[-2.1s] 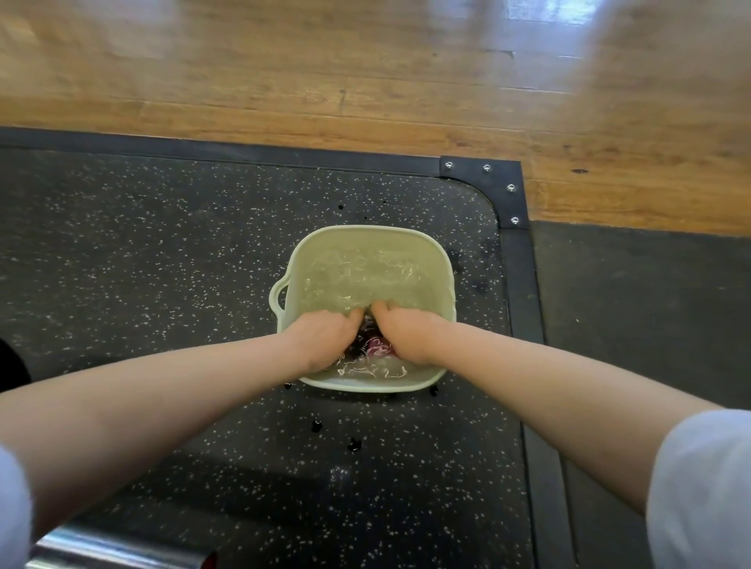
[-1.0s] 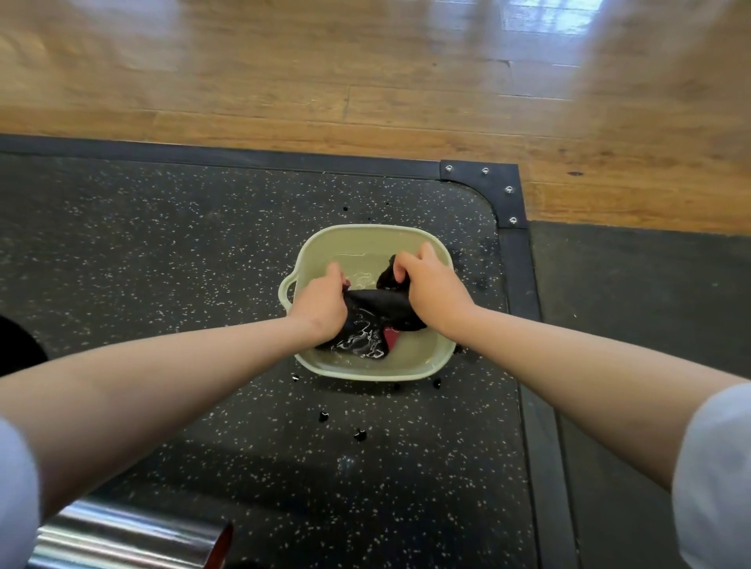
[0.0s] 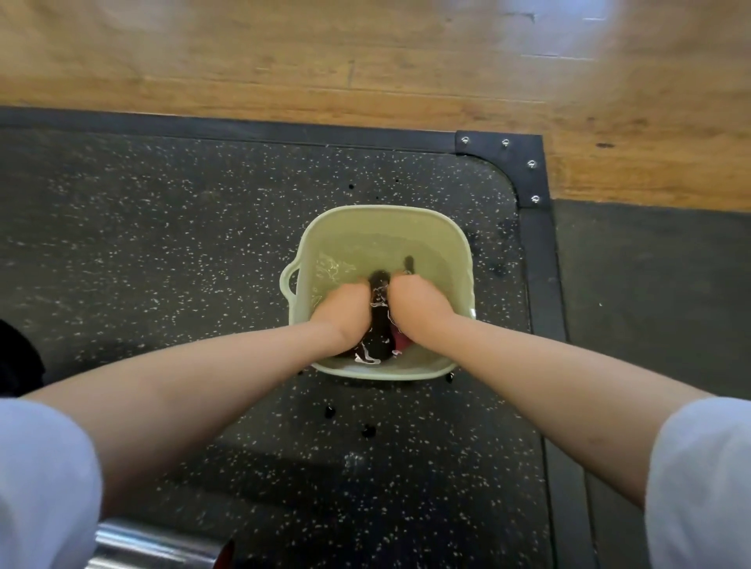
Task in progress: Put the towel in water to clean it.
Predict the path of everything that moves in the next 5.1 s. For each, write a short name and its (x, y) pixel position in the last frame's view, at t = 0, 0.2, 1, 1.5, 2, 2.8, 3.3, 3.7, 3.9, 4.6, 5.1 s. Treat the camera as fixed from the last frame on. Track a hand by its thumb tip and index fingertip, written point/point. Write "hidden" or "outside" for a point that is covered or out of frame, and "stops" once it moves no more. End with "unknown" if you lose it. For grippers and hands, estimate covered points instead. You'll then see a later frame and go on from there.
pink and dark gray towel: (380, 319) (382, 320) (380, 314) (384, 304) (383, 305) (384, 319) (375, 289) (372, 286) (375, 274) hidden hidden
left hand: (352, 301)/(363, 298) (370, 317)/(373, 284) (360, 311)/(366, 269) (358, 293)/(363, 283) (359, 276)/(351, 265) (380, 344)/(375, 286) (365, 268)/(385, 281) (373, 255)/(394, 269) (390, 265)/(381, 264) (376, 269)/(409, 272) (367, 268)/(387, 263)
right hand: (407, 294)/(400, 288) (392, 304)/(387, 274) (398, 304)/(399, 269) (407, 294)/(401, 303) (387, 270)/(387, 256) (390, 339)/(387, 280) (393, 271)/(379, 271) (349, 258)/(356, 257) (358, 253)/(360, 259) (365, 248)/(366, 281) (348, 229)/(349, 256)

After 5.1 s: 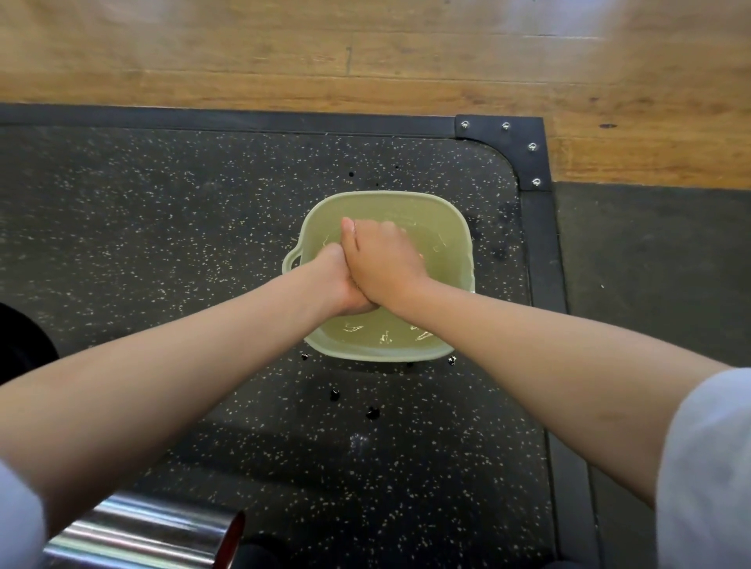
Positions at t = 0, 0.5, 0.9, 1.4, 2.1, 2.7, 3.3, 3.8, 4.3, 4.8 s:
pink and dark gray towel: hidden (369, 309) (377, 310) (378, 309) (381, 294) (391, 275) (405, 266) (378, 243) (389, 229) (390, 221)
left hand: (368, 254)/(387, 248) (380, 264)/(388, 280) (379, 283)/(390, 291) (379, 251)/(396, 290) (384, 270)/(389, 272) (370, 286)/(374, 261) (385, 234)/(412, 242) (353, 215)/(367, 186) (354, 268)/(369, 179) (322, 246)/(319, 175)
right hand: (348, 214)/(349, 242) (362, 255)/(372, 268) (375, 256)/(386, 269) (383, 272)/(386, 283) (394, 269)/(396, 255) (425, 210)/(428, 215) (413, 197)/(417, 208) (414, 226)/(409, 184) (422, 228)/(414, 150) (456, 206)/(446, 138)

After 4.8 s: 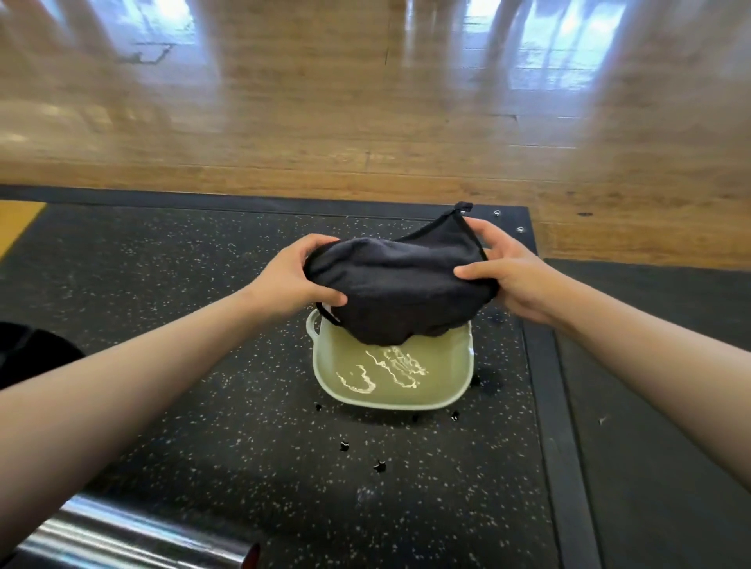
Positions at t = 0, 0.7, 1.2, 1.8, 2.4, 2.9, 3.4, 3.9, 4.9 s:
pink and dark gray towel: (399, 285) (397, 294) (394, 283) (392, 287) (388, 287) (398, 273) (395, 278) (372, 287) (394, 292)
left hand: (343, 304)/(344, 248) (313, 275)/(330, 253) (314, 259)/(319, 256) (299, 286)/(336, 262) (318, 285)/(317, 259) (322, 266)/(313, 271) (350, 299)/(344, 287) (385, 283)/(400, 287) (388, 294)/(356, 285)
right hand: (452, 274)/(443, 224) (472, 289)/(460, 262) (471, 271)/(463, 273) (482, 280)/(465, 265) (469, 293)/(463, 263) (473, 253)/(473, 263) (449, 228)/(446, 231) (392, 251)/(422, 228) (397, 276)/(387, 271)

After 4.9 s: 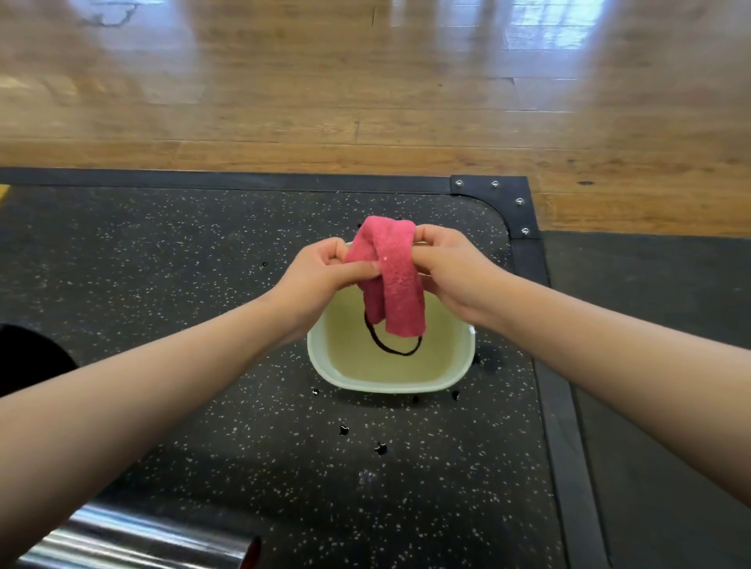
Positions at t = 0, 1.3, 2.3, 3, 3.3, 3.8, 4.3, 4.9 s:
pink and dark gray towel: (391, 272) (385, 236) (391, 248) (398, 231) (396, 232) (391, 231) (379, 218) (385, 211)
left hand: (384, 274)/(350, 266) (317, 207)/(316, 211) (356, 219)/(361, 195) (307, 218)/(278, 199) (298, 203)/(273, 191) (283, 200)/(258, 169) (291, 223)/(290, 183) (293, 191)/(284, 195)
right hand: (393, 255)/(383, 249) (470, 223)/(482, 198) (432, 198)/(415, 228) (488, 183)/(477, 190) (489, 195)/(495, 190) (480, 220)/(484, 211) (475, 222)/(474, 189) (482, 200)/(475, 198)

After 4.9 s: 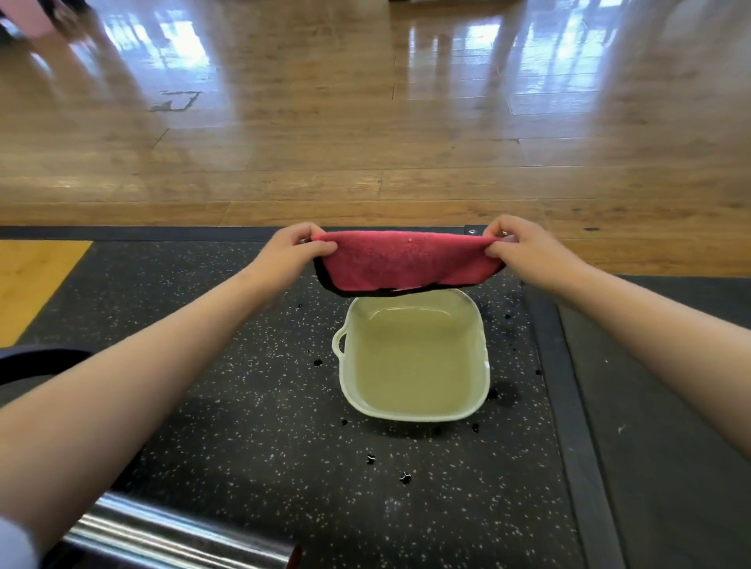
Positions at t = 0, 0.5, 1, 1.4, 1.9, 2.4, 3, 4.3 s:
pink and dark gray towel: (406, 262) (413, 293) (409, 306) (398, 300) (396, 296) (357, 330) (348, 339) (345, 344)
left hand: (332, 247)/(326, 251) (338, 256)/(340, 265) (395, 265)/(394, 269) (418, 295)/(399, 271) (364, 281)/(382, 262) (327, 314)/(332, 299) (319, 355)/(335, 314) (311, 353)/(330, 325)
right hand: (487, 251)/(481, 250) (483, 271)/(476, 261) (419, 280)/(417, 267) (422, 285)/(393, 281) (417, 284)/(406, 291) (378, 320)/(377, 316) (375, 341)/(378, 325) (366, 358)/(364, 338)

